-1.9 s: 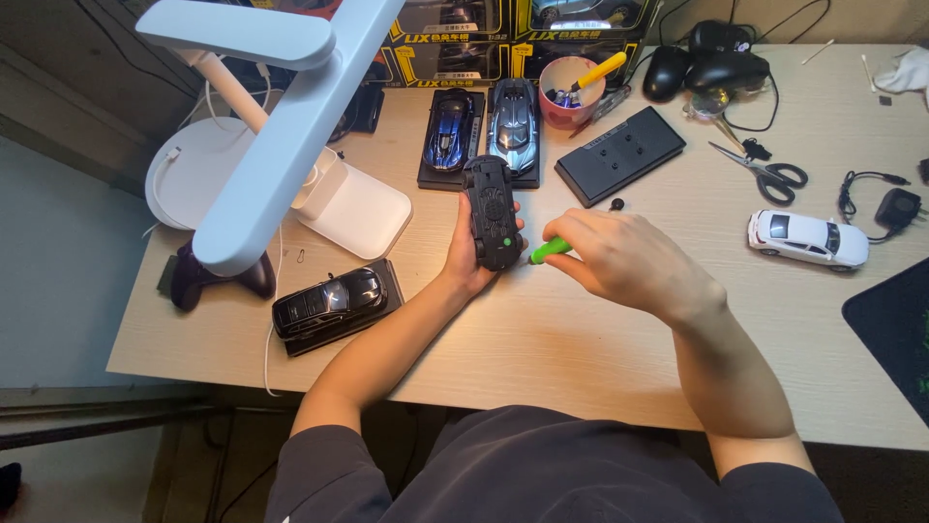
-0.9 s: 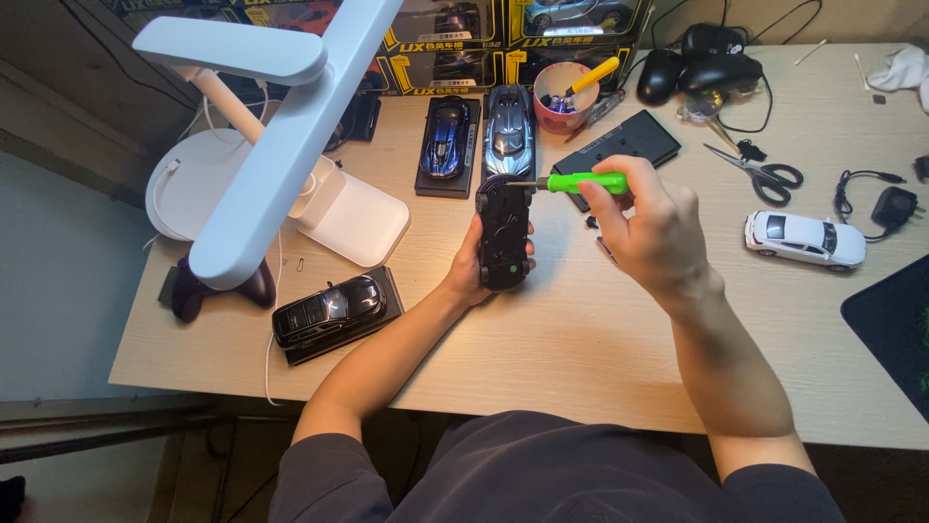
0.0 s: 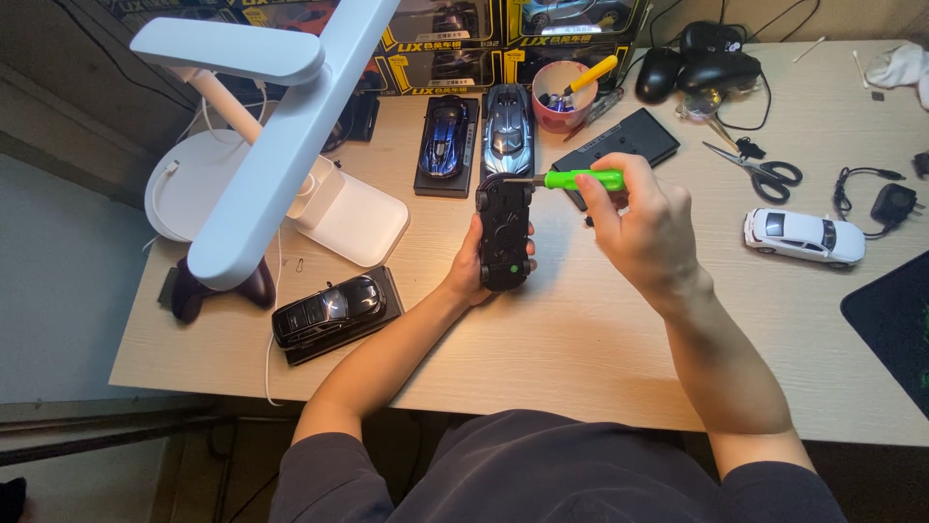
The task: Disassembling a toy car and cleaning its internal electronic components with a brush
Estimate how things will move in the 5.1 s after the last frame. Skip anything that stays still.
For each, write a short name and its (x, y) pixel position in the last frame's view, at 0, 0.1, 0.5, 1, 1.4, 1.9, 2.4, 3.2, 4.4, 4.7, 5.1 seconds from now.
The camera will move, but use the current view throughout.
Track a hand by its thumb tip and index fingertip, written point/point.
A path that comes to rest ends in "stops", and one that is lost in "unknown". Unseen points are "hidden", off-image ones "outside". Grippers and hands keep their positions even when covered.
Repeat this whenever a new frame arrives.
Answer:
green-handled screwdriver: (568, 180) (568, 184) (566, 196) (565, 181) (563, 189) (583, 232) (589, 227) (594, 260) (623, 234) (609, 240) (596, 243)
purple toy car body: (501, 231) (500, 229) (481, 215) (478, 209) (479, 209) (502, 217) (505, 216) (512, 227) (529, 243) (536, 261) (529, 251)
black toy car chassis: (504, 232) (506, 231) (495, 224) (491, 218) (491, 218) hidden hidden hidden hidden hidden hidden
left hand: (474, 216)/(526, 216) (482, 217)/(514, 210) (484, 226)/(477, 180) (475, 209)/(485, 182) (479, 208)/(476, 170) (513, 236)/(512, 185) (510, 228)/(515, 182) (520, 247)/(525, 196) (536, 269)/(543, 217) (545, 289)/(556, 241) (539, 278)/(548, 230)
right hand: (584, 177)/(597, 172) (580, 183)/(592, 183) (601, 193)/(599, 236) (576, 201)/(571, 172) (569, 203)/(566, 186) (583, 245)/(576, 235) (588, 235)/(585, 226) (592, 243)/(574, 268) (589, 250)/(613, 244) (559, 276)/(591, 252) (549, 280)/(589, 255)

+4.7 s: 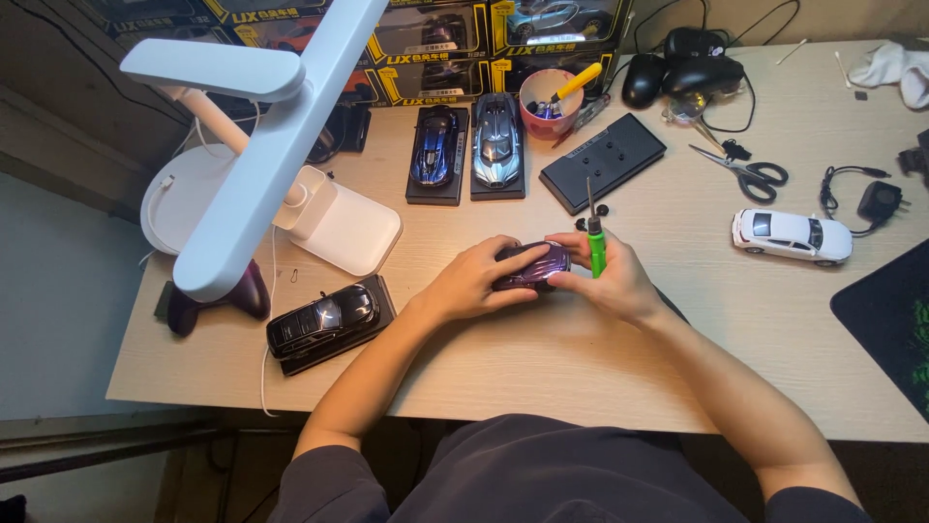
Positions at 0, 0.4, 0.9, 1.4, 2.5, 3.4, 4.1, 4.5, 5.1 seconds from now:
green-handled screwdriver: (597, 245) (584, 248) (684, 198) (628, 272) (620, 269) (633, 253) (634, 247) (652, 206) (614, 165)
purple toy car body: (525, 267) (519, 258) (502, 242) (504, 253) (516, 255) (516, 255) (516, 255) (517, 255) (501, 256)
black plastic display base: (602, 163) (602, 163) hidden hidden (618, 155) (622, 152) (621, 171) stops
left hand: (535, 295)/(545, 248) (529, 284)/(537, 237) (513, 266)/(511, 215) (512, 281)/(509, 226) (598, 204)/(600, 163) (590, 143)/(599, 128) (578, 156)/(585, 149) (538, 244)/(536, 217) (507, 289)/(497, 221)
right hand: (549, 282)/(579, 258) (539, 286)/(577, 260) (645, 197)/(639, 205) (632, 300)/(641, 287) (637, 287)/(631, 280) (638, 270)/(643, 265) (637, 267)/(640, 260) (641, 223)/(650, 224) (607, 178)/(617, 182)

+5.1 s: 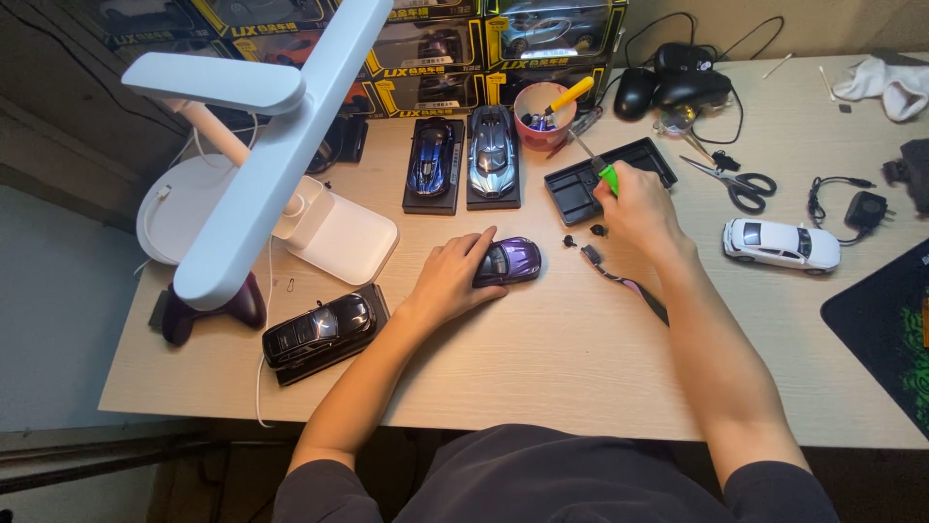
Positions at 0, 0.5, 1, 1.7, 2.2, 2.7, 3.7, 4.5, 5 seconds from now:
green-handled screwdriver: (608, 174) (599, 179) (611, 174) (618, 176) (623, 173) (624, 173) (527, 254) stops
left hand: (504, 295)/(494, 228) (504, 295)/(491, 233) (503, 295)/(490, 232) (503, 295)/(490, 233) (503, 295)/(490, 234) (502, 293)/(490, 234) (507, 300)/(505, 246) stops
right hand: (602, 186)/(612, 191) (601, 194)/(607, 197) (602, 195)/(612, 198) (605, 195)/(621, 199) (606, 193)/(624, 197) (606, 191)/(625, 196) (537, 310)/(535, 262) (537, 298)/(534, 265) (536, 297)/(533, 265)

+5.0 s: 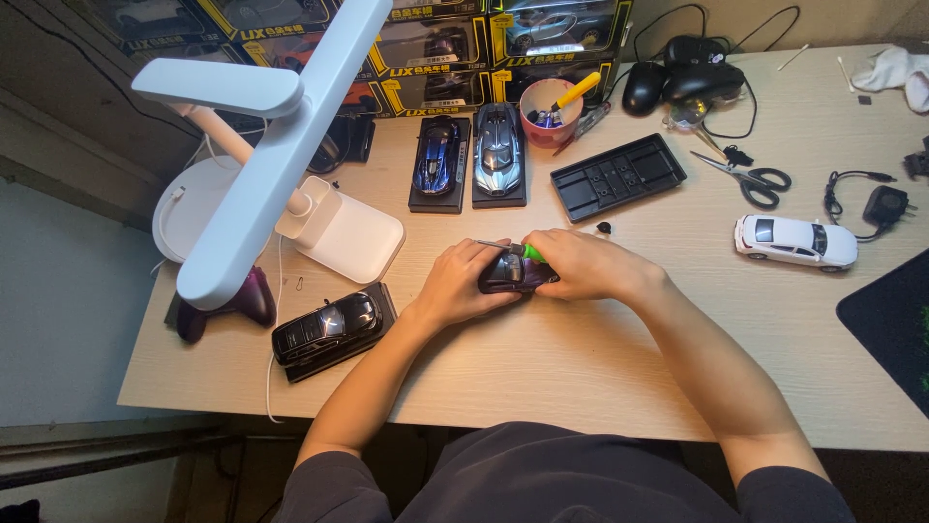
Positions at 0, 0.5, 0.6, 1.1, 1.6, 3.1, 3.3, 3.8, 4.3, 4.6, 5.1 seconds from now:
green-handled screwdriver: (531, 251) (531, 251) (531, 250) (533, 242) (535, 231) (539, 231) (537, 234) (550, 222) (589, 197) (589, 202) (586, 205)
purple toy car body: (511, 270) (511, 270) (511, 269) (511, 264) (510, 262) (512, 267) (513, 266) (504, 258) (450, 228) (443, 235) (449, 242)
left hand: (515, 298)/(509, 241) (514, 298)/(508, 242) (515, 297)/(509, 241) (516, 292)/(504, 237) (516, 291)/(501, 239) (515, 293)/(504, 240) (514, 295)/(504, 242) (510, 285)/(495, 232) (461, 254)/(437, 205) (445, 262)/(431, 212) (449, 270)/(441, 218)
right hand: (540, 295)/(538, 263) (541, 295)/(538, 263) (538, 293)/(537, 260) (541, 289)/(543, 252) (542, 290)/(545, 242) (545, 288)/(547, 242) (546, 291)/(548, 244) (542, 277)/(552, 230) (565, 250)/(584, 204) (569, 251)/(589, 210) (570, 258)/(594, 218)

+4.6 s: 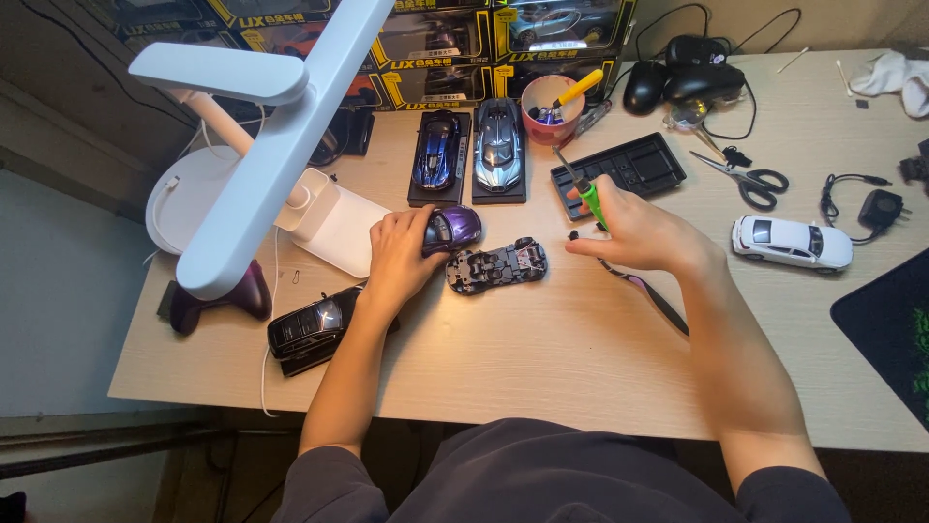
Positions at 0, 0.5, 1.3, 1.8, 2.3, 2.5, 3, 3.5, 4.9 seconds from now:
green-handled screwdriver: (591, 199) (588, 202) (598, 198) (598, 197) (596, 198) (602, 198) (608, 195) (680, 170) (726, 164)
black toy car chassis: (496, 266) (496, 266) (512, 265) (512, 265) (515, 269) (518, 269) (553, 323) stops
left hand: (445, 257)/(431, 206) (448, 265)/(441, 213) (501, 294)/(503, 254) (497, 291)/(501, 258) (501, 295)/(501, 265) (505, 297)/(503, 266) (535, 345)/(542, 315) (458, 284)/(454, 291) (445, 287)/(455, 291)
right hand: (569, 248)/(591, 207) (571, 254)/(595, 215) (576, 249)/(599, 210) (579, 246)/(600, 208) (578, 250)/(598, 210) (579, 249)/(600, 207) (586, 246)/(602, 201) (641, 218)/(655, 173) (678, 213)/(703, 166)

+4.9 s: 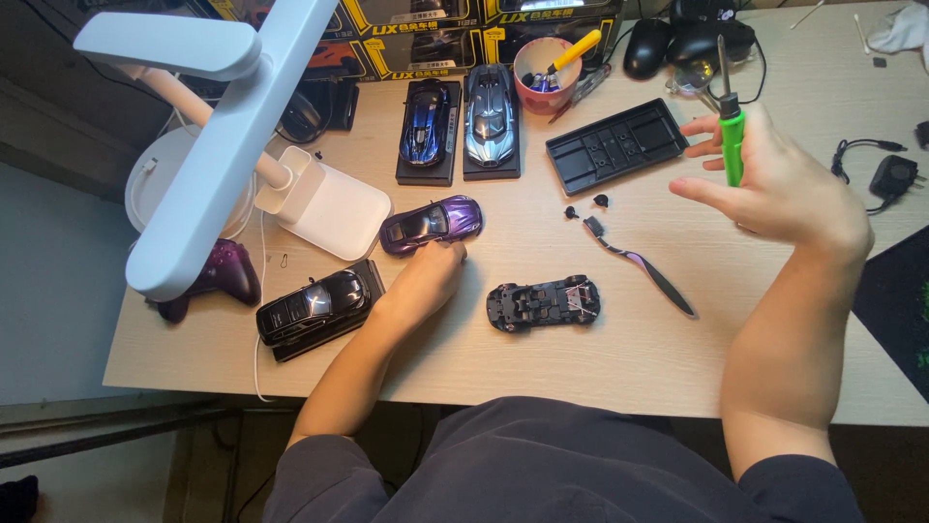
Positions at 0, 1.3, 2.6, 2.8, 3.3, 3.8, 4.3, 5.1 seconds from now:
green-handled screwdriver: (732, 134) (756, 130) (756, 131) (752, 131) (744, 134) (741, 136) stops
black plastic display base: (617, 147) (617, 147) (617, 148) (617, 146) (624, 143) (637, 144) stops
left hand: (436, 269)/(447, 272) (580, 168)/(586, 168) (580, 167)/(573, 129) (569, 211)/(561, 133) (579, 183)/(571, 140) (598, 155)/(606, 161) (612, 190)/(620, 192) (611, 189)/(614, 187)
right hand: (678, 188)/(707, 136) (697, 187)/(718, 129) (697, 187)/(731, 142) (696, 188)/(730, 143) (692, 188)/(725, 144) (688, 188)/(724, 156) stops

